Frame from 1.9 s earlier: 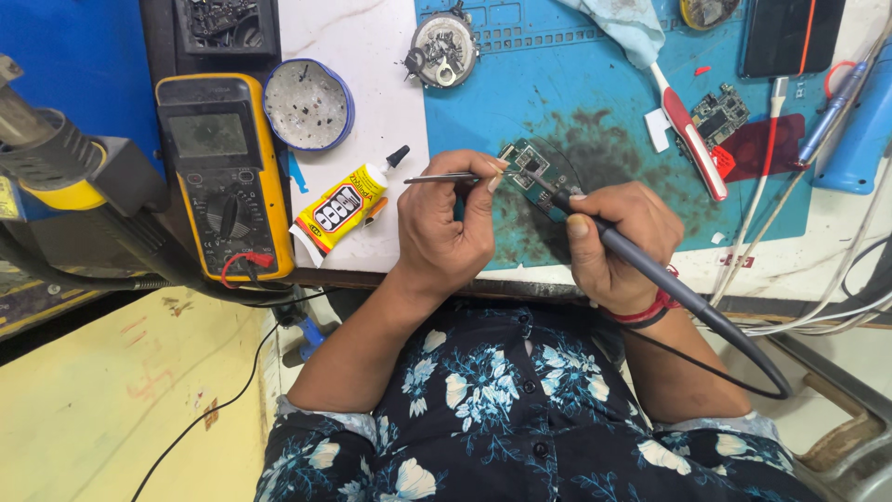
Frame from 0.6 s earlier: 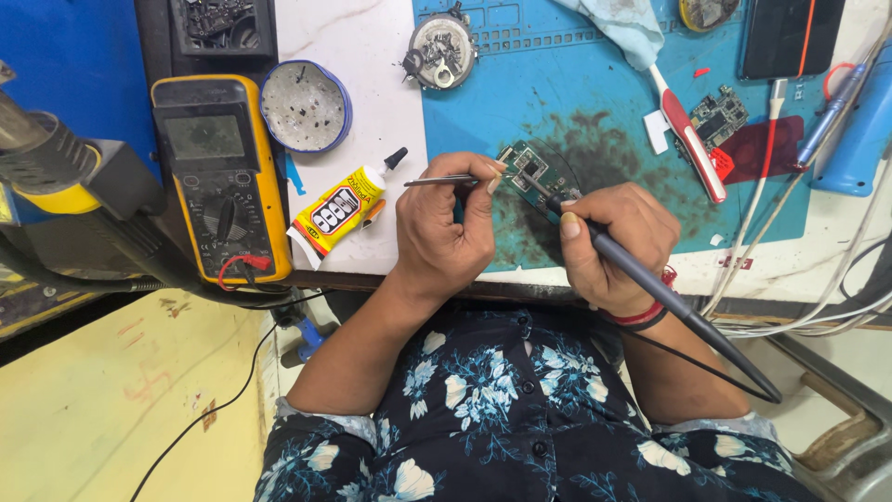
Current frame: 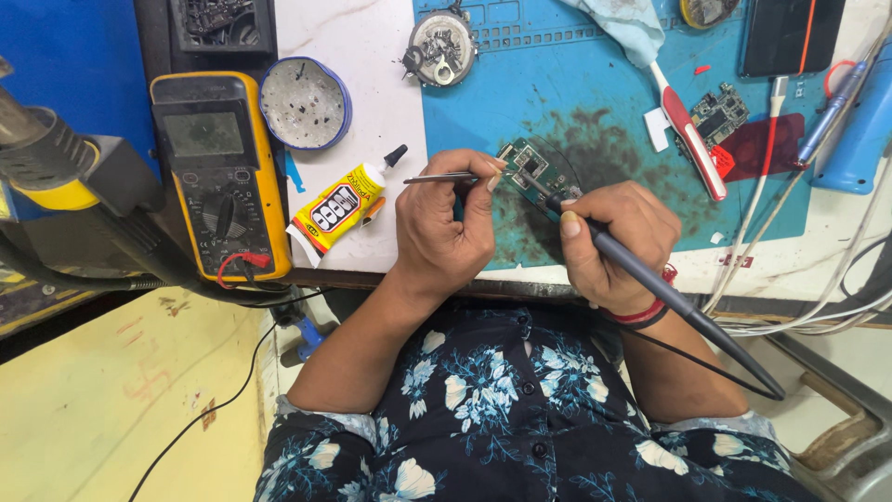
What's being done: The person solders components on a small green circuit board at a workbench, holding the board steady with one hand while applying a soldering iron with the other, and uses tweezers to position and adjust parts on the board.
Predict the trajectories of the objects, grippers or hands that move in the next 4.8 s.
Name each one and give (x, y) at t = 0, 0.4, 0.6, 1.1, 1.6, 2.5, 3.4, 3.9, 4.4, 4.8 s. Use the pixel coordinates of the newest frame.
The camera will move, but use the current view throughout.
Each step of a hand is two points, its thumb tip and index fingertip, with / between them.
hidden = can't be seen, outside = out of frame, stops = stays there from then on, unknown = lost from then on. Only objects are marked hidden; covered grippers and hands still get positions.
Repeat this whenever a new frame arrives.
right hand: (569, 207)/(579, 209) (567, 209)/(576, 208) (567, 207)/(577, 207) (563, 210)/(574, 207) (565, 208)/(575, 205) (564, 209)/(574, 208) (580, 212)/(598, 200) (569, 204)/(578, 208) stops

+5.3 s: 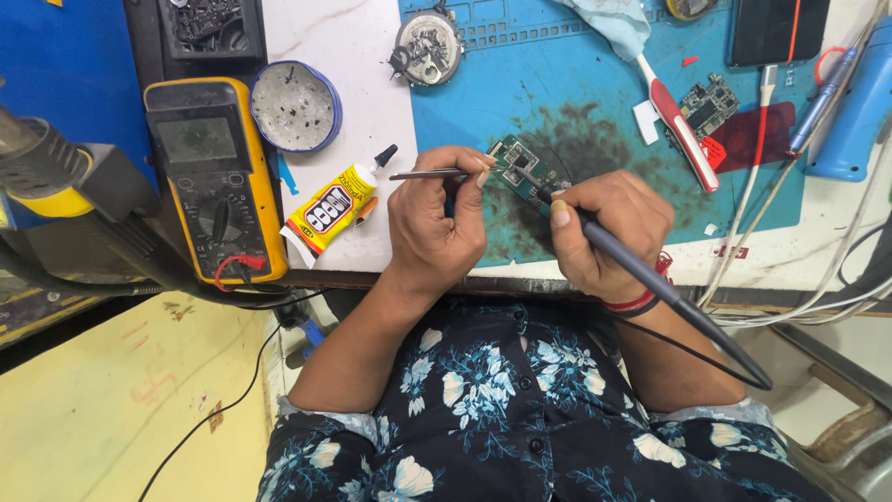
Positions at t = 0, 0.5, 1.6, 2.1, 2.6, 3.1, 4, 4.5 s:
grey soldering iron: (622, 255) (622, 255) (633, 249) (623, 243) (584, 235) (633, 203) (633, 204) (641, 204)
metal tweezers: (440, 173) (441, 173) (431, 174) (254, 172) (225, 157) (234, 148) (221, 120) (287, 166)
left hand: (480, 170)/(472, 161) (481, 170)/(474, 161) (476, 166)/(466, 154) (293, 145)/(271, 133) (259, 128)/(239, 116) (260, 119)/(242, 105) (266, 97)/(249, 91) (349, 154)/(324, 150)
right hand: (554, 198)/(566, 203) (557, 199)/(568, 202) (560, 193)/(571, 197) (559, 194)/(571, 188) (569, 256)/(549, 175) (604, 215)/(619, 148) (607, 213)/(635, 148) (610, 196)/(621, 161)

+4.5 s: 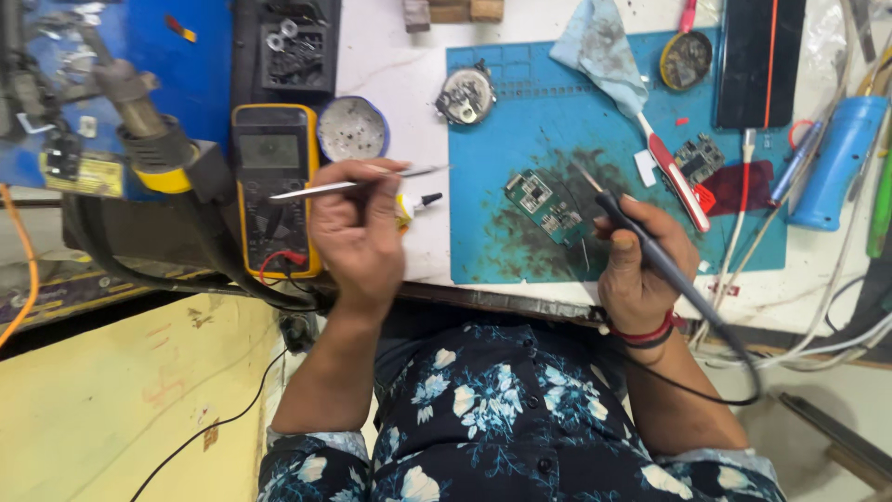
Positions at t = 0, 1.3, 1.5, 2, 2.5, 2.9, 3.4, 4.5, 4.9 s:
grey soldering iron: (645, 243) (637, 265) (636, 266) (635, 268) (636, 268) (632, 267) (633, 219) (629, 264) (627, 263)
metal tweezers: (341, 184) (470, 198) stops
left hand: (393, 180)/(373, 174) (502, 200)/(492, 191) (499, 197)/(491, 190) (499, 200)/(489, 190) (498, 198)/(490, 191) (498, 196)/(488, 187) (493, 197)/(483, 185) (500, 199)/(492, 192) (501, 197)/(493, 190)
right hand: (617, 233)/(627, 205) (579, 225)/(586, 224) (578, 226)/(585, 225) (579, 229)/(586, 228) (579, 229)/(587, 231) (580, 226)/(586, 229) (664, 219)/(621, 193) (570, 223)/(580, 225) (570, 223)/(580, 225)

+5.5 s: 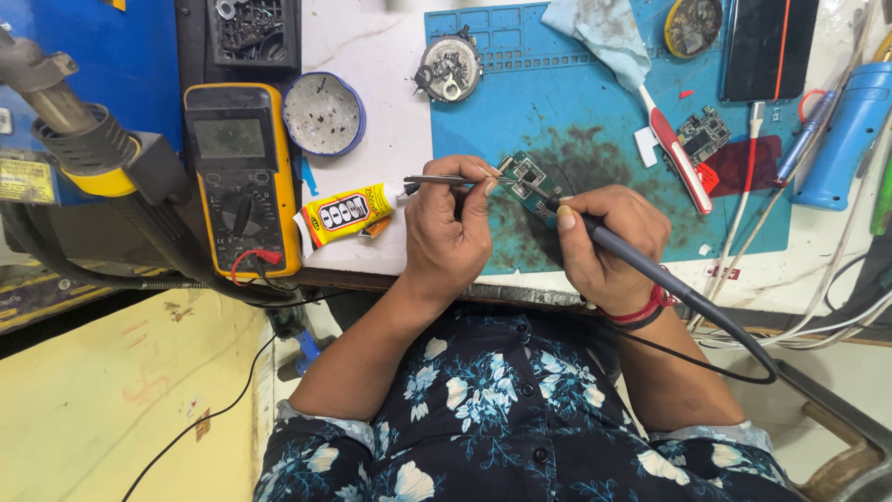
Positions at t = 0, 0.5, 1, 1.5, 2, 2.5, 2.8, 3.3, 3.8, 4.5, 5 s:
grey soldering iron: (624, 251) (621, 248) (619, 245) (614, 246) (612, 248) (612, 248) (614, 252) (615, 252) (615, 250) (621, 207) (793, 66)
right hand: (563, 206)/(572, 210) (563, 202)/(570, 204) (562, 203)/(569, 203) (559, 203)/(567, 203) (559, 205)/(565, 205) (556, 207)/(565, 207) (557, 207)/(566, 207) (558, 208)/(567, 208) (557, 207)/(566, 207) (597, 264)/(600, 130) (820, 81)/(819, 8)

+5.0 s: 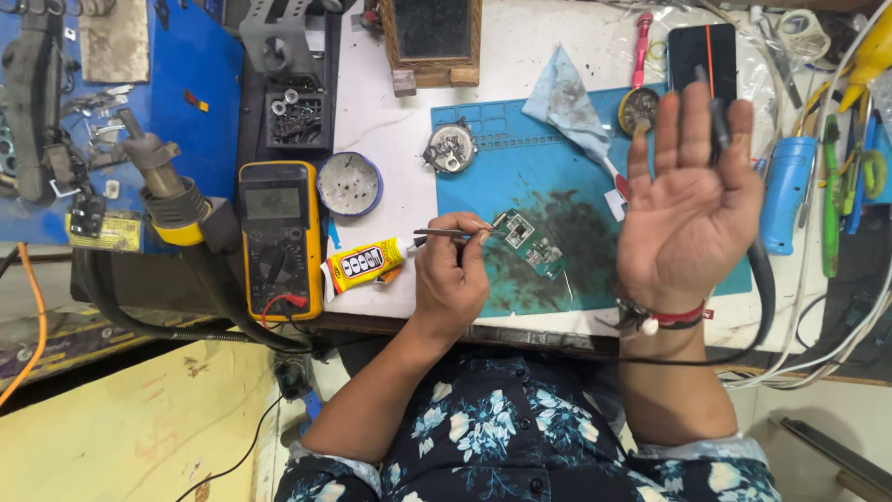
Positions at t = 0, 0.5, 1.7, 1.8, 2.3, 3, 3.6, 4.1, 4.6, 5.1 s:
grey soldering iron: (723, 142) (639, 250) (609, 294) (610, 295) (610, 294) (608, 296) (609, 297) (625, 268) (623, 272) (607, 279)
metal tweezers: (453, 233) (473, 258) (457, 242) (457, 242) (459, 239) (458, 238) (459, 236) (457, 234) (362, 268) (318, 202)
left hand: (481, 235)/(471, 226) (490, 257)/(484, 241) (492, 240)/(487, 234) (491, 240)/(488, 234) (492, 239)/(488, 233) (492, 238)/(488, 232) (491, 236)/(487, 230) (492, 234)/(486, 228) (404, 237)/(398, 224) (342, 193)/(339, 187)
right hand: (744, 153)/(735, 101) (609, 225)/(620, 194) (555, 257)/(561, 261) (556, 257)/(562, 263) (555, 256)/(563, 260) (556, 260)/(562, 263) (556, 258)/(562, 263) (599, 245)/(596, 212) (604, 256)/(603, 221) (580, 255)/(589, 224)

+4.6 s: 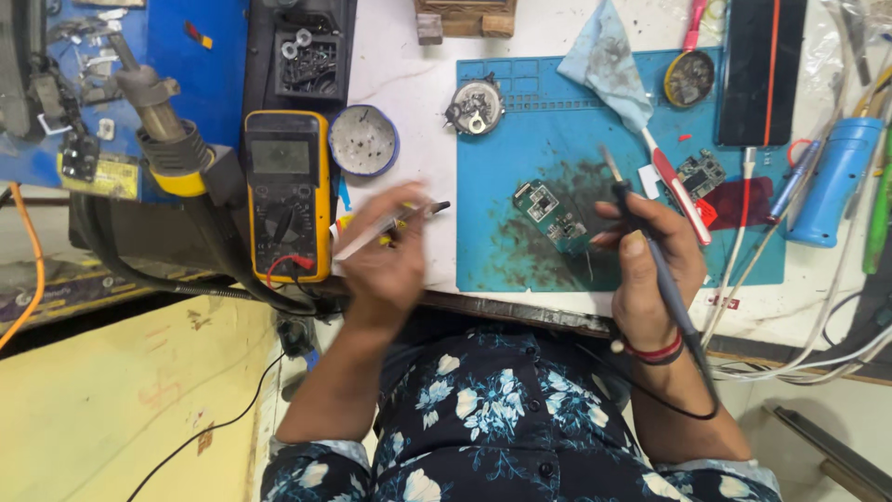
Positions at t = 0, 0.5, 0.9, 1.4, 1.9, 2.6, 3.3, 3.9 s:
grey soldering iron: (651, 255) (631, 261) (639, 259) (656, 271) (643, 273) (642, 275) stops
metal tweezers: (374, 233) (329, 158) (290, 172) (476, 215) (489, 218) (488, 217) (486, 217) (483, 224)
yellow glue tube: (365, 227) (365, 227) (365, 227) (365, 227) (365, 227) (365, 227) (365, 227) (400, 244)
left hand: (420, 202)/(414, 188) (356, 150)/(353, 144) (358, 152)/(344, 145) (515, 211)/(509, 202) (521, 217)/(517, 208) (522, 216)/(518, 207) (520, 216)/(516, 207) (517, 212)/(510, 208)
right hand: (632, 237)/(634, 198) (605, 233)/(617, 201) (604, 227)/(624, 206) (610, 238)/(611, 234) (594, 237)/(596, 236) stops

